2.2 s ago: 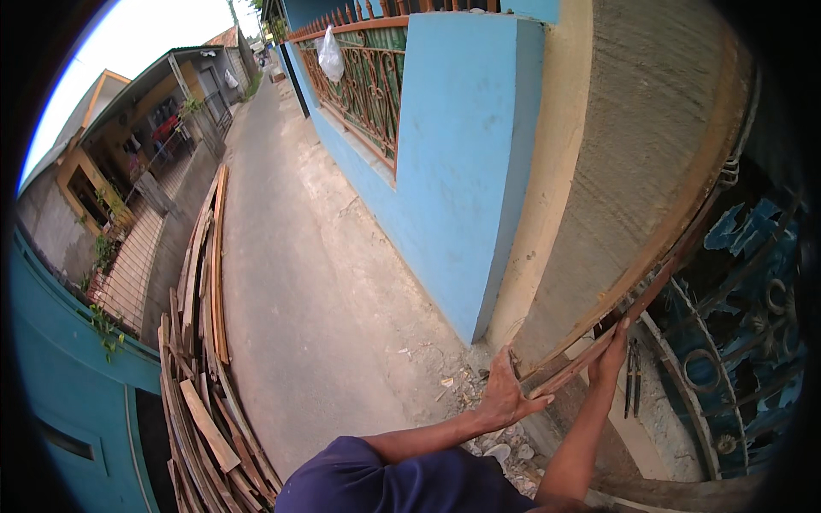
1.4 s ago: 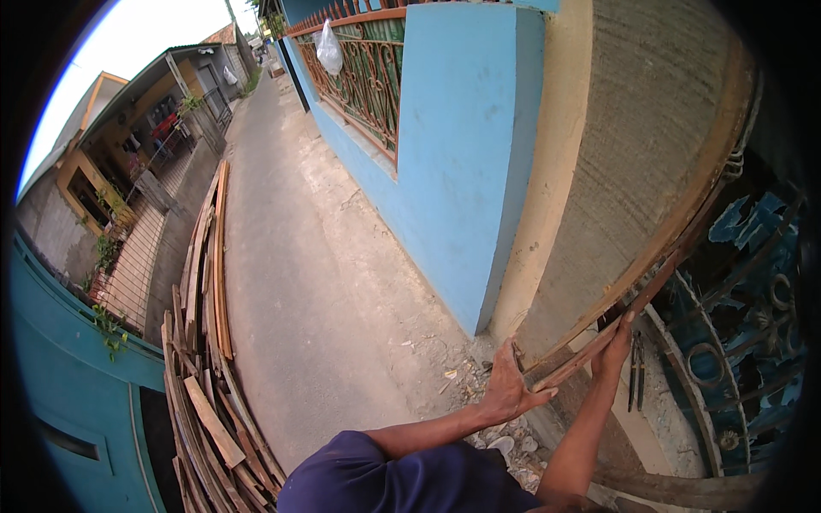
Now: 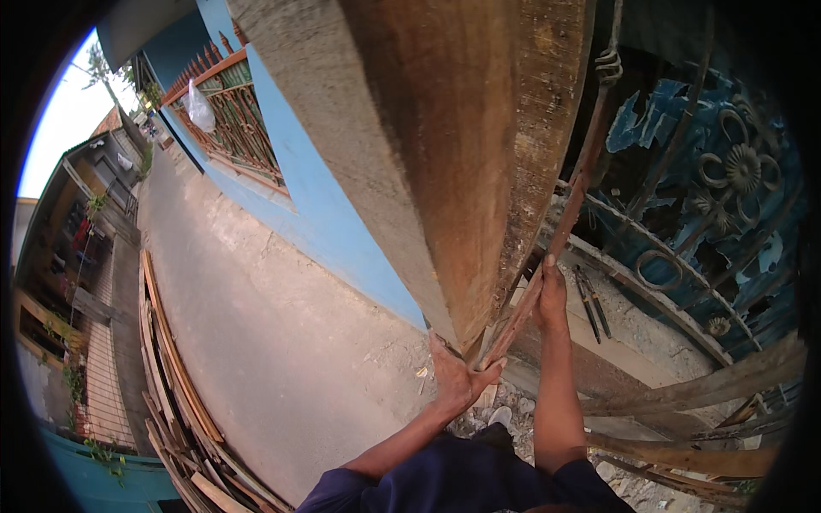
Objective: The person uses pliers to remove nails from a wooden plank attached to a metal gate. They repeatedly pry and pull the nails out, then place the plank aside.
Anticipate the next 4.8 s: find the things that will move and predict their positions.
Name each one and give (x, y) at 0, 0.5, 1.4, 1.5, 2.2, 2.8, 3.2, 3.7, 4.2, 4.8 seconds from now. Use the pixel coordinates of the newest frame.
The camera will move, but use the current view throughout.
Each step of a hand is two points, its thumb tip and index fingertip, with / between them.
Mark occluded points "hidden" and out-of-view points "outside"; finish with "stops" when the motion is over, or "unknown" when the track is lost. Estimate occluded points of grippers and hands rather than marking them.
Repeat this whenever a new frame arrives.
right hand: (548, 258)/(530, 260) (547, 258)/(527, 253) (548, 260)/(527, 256) (548, 260)/(527, 255) (550, 258)/(529, 253) (579, 302)/(596, 294) (583, 316)/(601, 307) (588, 310)/(605, 305) stops

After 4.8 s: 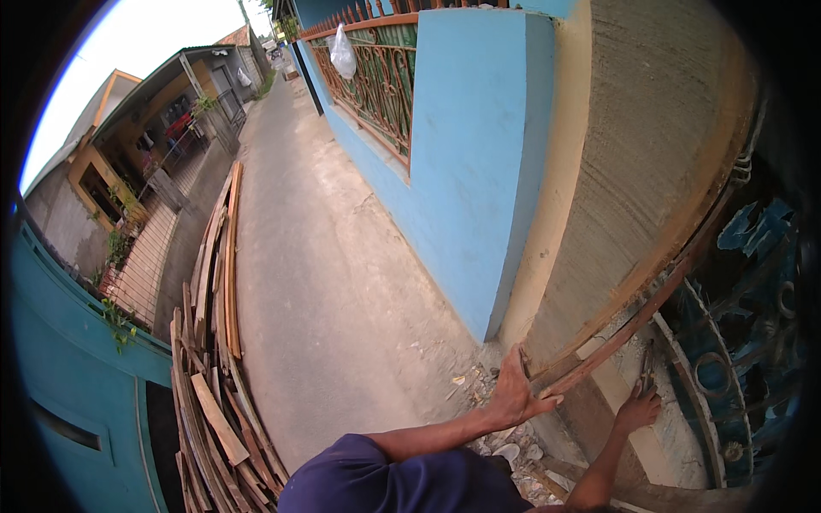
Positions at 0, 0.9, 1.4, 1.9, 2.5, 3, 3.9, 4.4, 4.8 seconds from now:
left hand: (558, 399)/(519, 342) (543, 394)/(494, 345) (549, 396)/(505, 345) (548, 395)/(506, 341) (549, 394)/(509, 341) (552, 394)/(519, 338) (548, 394)/(512, 339) (551, 396)/(505, 341) (549, 396)/(504, 343)

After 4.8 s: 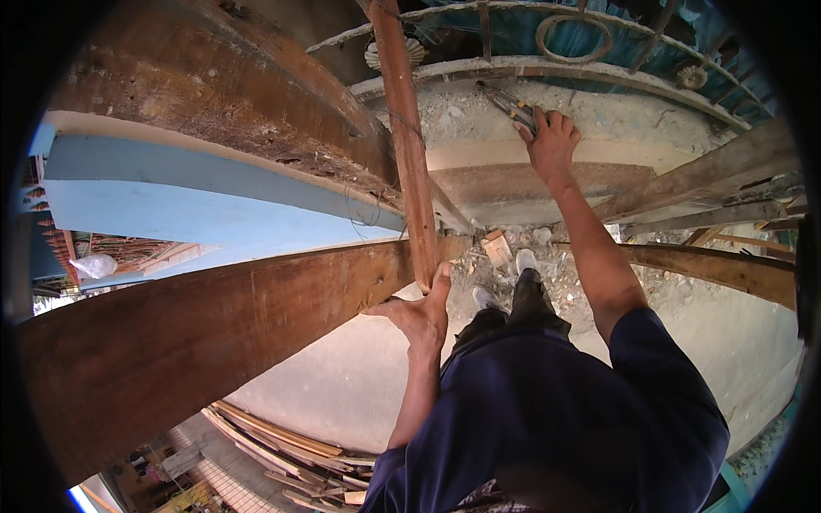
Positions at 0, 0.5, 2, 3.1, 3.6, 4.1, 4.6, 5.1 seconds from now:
left hand: (446, 264)/(360, 281) (442, 265)/(360, 279) (452, 263)/(375, 272) (455, 252)/(361, 265) (456, 256)/(364, 270) (446, 262)/(375, 276) stops

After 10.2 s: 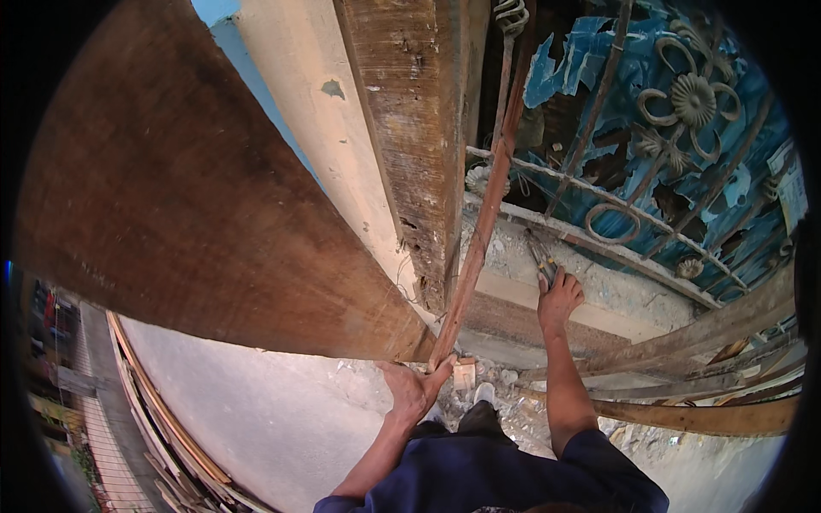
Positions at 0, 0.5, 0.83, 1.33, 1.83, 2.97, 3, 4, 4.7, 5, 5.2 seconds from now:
left hand: (451, 360)/(392, 342) (451, 362)/(397, 339) (450, 364)/(397, 341) (452, 361)/(405, 348) (451, 359)/(421, 353) (449, 361)/(425, 366) (449, 360)/(425, 366) (450, 358)/(425, 356) (452, 353)/(422, 352) (451, 358)/(420, 356) (450, 359)/(410, 350)

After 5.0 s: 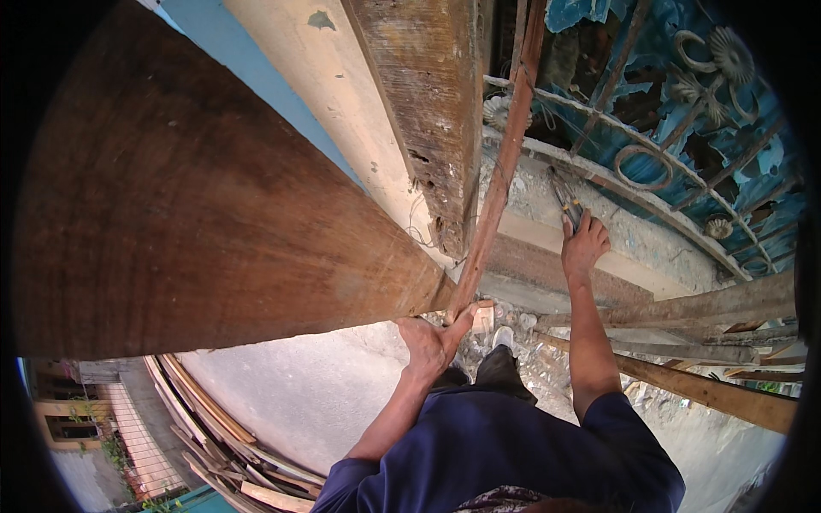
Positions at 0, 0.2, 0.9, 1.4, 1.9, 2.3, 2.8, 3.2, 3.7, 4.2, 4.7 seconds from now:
left hand: (471, 308)/(437, 305) (469, 309)/(427, 299) (467, 306)/(398, 287) (466, 310)/(396, 291) (474, 311)/(415, 289) (477, 311)/(412, 285) (477, 312)/(416, 283) (474, 313)/(415, 282) (473, 311)/(415, 287) (469, 310)/(398, 289) (465, 308)/(399, 290)

